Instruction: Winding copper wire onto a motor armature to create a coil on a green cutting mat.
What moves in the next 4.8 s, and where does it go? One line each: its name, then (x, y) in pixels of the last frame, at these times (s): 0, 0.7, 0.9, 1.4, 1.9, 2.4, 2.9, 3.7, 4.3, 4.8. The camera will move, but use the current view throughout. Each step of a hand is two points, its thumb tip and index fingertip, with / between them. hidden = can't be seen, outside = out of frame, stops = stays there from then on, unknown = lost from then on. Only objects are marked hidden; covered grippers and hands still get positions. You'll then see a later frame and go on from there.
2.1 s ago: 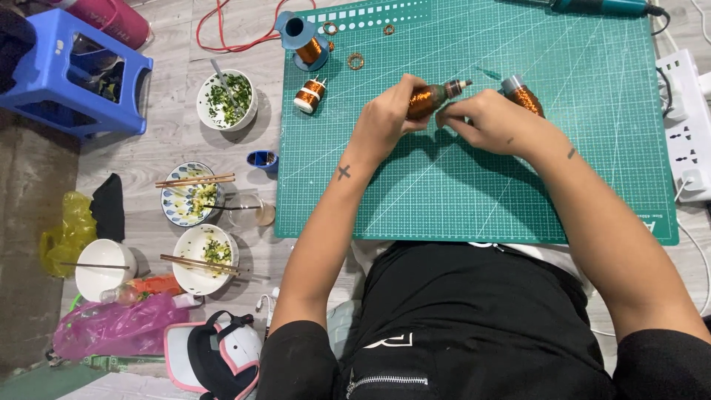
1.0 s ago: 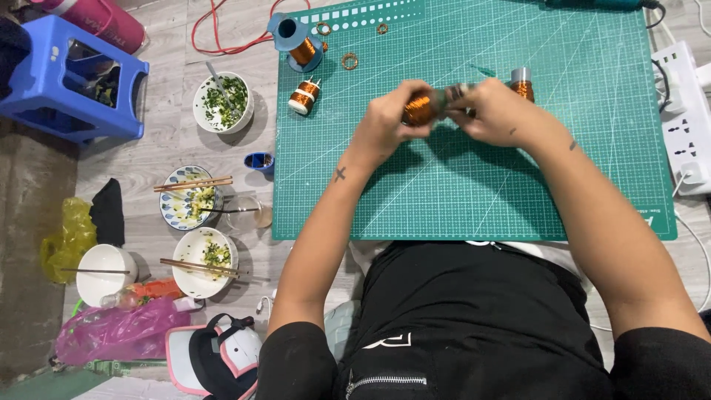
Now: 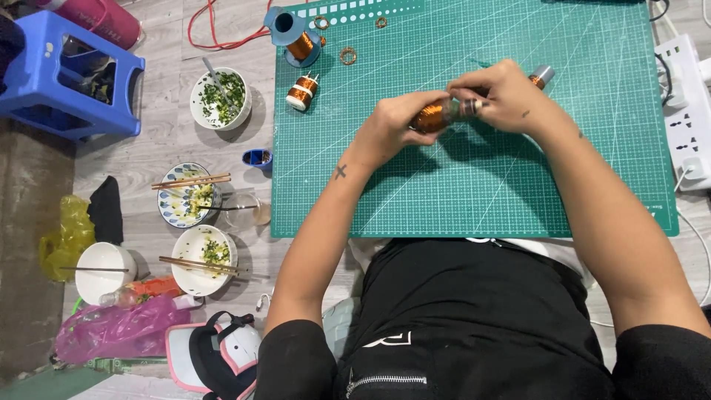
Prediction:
copper-wound motor armature: (433, 117) (408, 84) (384, 74) (346, 64) (290, 59) (214, 75) (253, 121) (451, 59) stops
gray tube spool of copper wire: (535, 83) (520, 102) (519, 97) (551, 60) (552, 57) (554, 58) (553, 61) (559, 92) stops
left hand: (435, 137)/(445, 94) (425, 95)/(419, 70) (403, 78)/(395, 62) (369, 59)/(364, 45) (311, 49)/(301, 35) (229, 53)/(212, 48) (289, 112)/(249, 81) (447, 74)/(450, 36) stops
right hand: (464, 97)/(448, 93) (543, 117)/(521, 84) (539, 108)/(528, 81) (568, 73)/(561, 43) (569, 72)/(563, 39) (571, 71)/(564, 42) (570, 75)/(561, 28) (262, 294)/(297, 281) (289, 309)/(319, 290) (292, 310)/(316, 292)

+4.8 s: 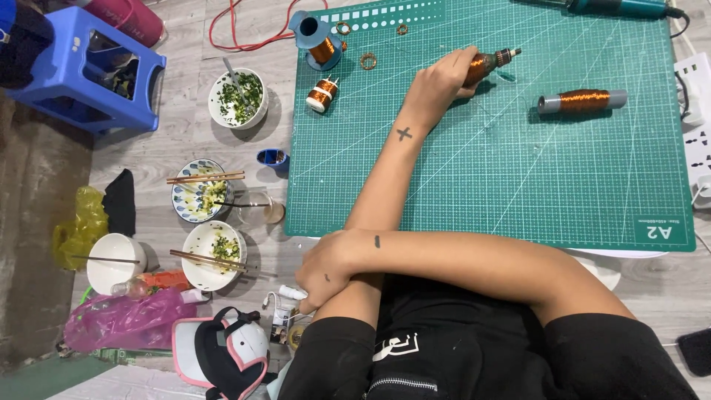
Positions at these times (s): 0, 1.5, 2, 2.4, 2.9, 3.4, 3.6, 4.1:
copper-wound motor armature: (477, 70) (472, 71) (439, 57) (430, 60) (448, 104) (460, 118) (460, 124) (449, 117)
left hand: (467, 88)/(473, 49) (468, 87)/(474, 50) (462, 80)/(460, 25) (446, 79)/(440, 36) (431, 111)/(432, 98) (440, 118)/(448, 101) (446, 128)/(450, 103) (440, 115)/(435, 103)
right hand: (304, 308)/(327, 291) (302, 276)/(326, 271) (499, 51)/(475, 13) (462, 111)/(450, 115) (468, 138)/(464, 136) (486, 98)/(476, 93) (485, 87)/(477, 89) (470, 100)/(462, 101)

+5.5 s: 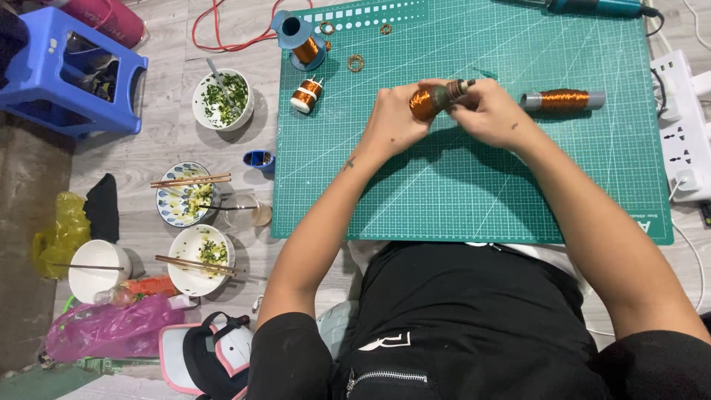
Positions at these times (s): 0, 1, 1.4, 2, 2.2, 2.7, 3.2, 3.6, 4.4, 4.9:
copper-wound motor armature: (424, 103) (465, 68) (466, 67) (461, 70) (461, 70) (462, 68) (452, 77) (452, 77) (423, 72) (421, 72)
left hand: (432, 115)/(434, 101) (303, 62)/(333, 15) (438, 94)/(438, 49) (448, 90)/(445, 60) (448, 87)/(442, 57) (441, 91)/(441, 67) (449, 100)/(452, 47) (450, 93)/(445, 55) (430, 77)/(430, 41) (426, 75)/(423, 45)
right hand: (448, 111)/(425, 87) (489, 54)/(462, 77) (489, 56)/(475, 83) (476, 62)/(472, 88) (477, 59)/(473, 86) (477, 66)/(469, 80) (456, 82)/(456, 83) (454, 84)/(453, 84) (450, 104)/(440, 94) (449, 105)/(441, 97)

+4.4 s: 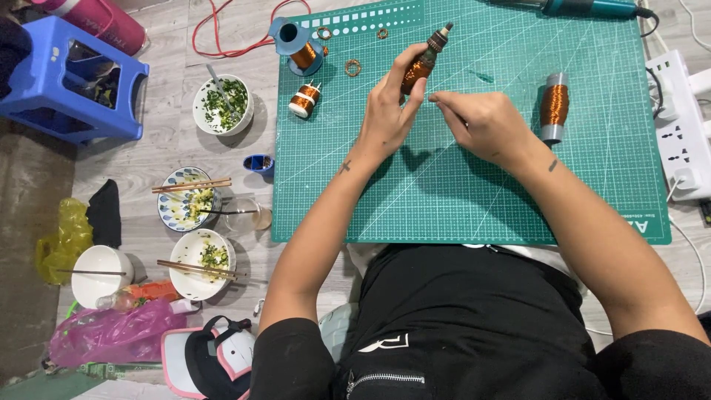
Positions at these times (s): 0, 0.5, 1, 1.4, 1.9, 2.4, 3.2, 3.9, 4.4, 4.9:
copper-wound motor armature: (417, 73) (415, 73) (431, 98) (445, 122) (419, 91) (446, 124) (437, 115) (410, 82) stops
left hand: (423, 78)/(422, 42) (419, 76)/(416, 46) (434, 117)/(434, 79) (438, 138)/(449, 94) (419, 111)/(417, 72) (440, 140)/(445, 100) (439, 137)/(448, 88) (419, 98)/(416, 64) (424, 97)/(424, 65) (423, 90)/(418, 62)
right hand: (444, 105)/(434, 95) (443, 106)/(435, 98) (468, 97)/(452, 91) (465, 92)/(459, 94) (445, 127)/(438, 128) (459, 93)/(455, 97) (461, 101)/(450, 99) (348, 189)/(347, 169) (277, 330)/(264, 326) (297, 315)/(276, 318)

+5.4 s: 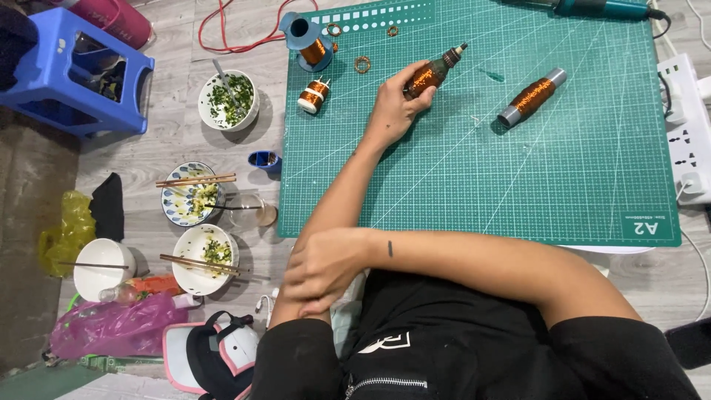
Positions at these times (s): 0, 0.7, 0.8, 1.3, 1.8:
copper-wound motor armature: (423, 80) (397, 70) (391, 67) (338, 51) (344, 52)
gray tube spool of copper wire: (532, 98) (532, 98) (532, 98) (573, 52) (576, 47)
left hand: (434, 90)/(430, 62) (409, 74)/(406, 51) (401, 71)/(399, 46) (346, 49)/(344, 34) (353, 57)/(355, 29)
right hand: (300, 308)/(301, 288) (495, 122)/(495, 108) (546, 110)/(529, 76) (578, 71)/(569, 34) (586, 67)/(575, 19)

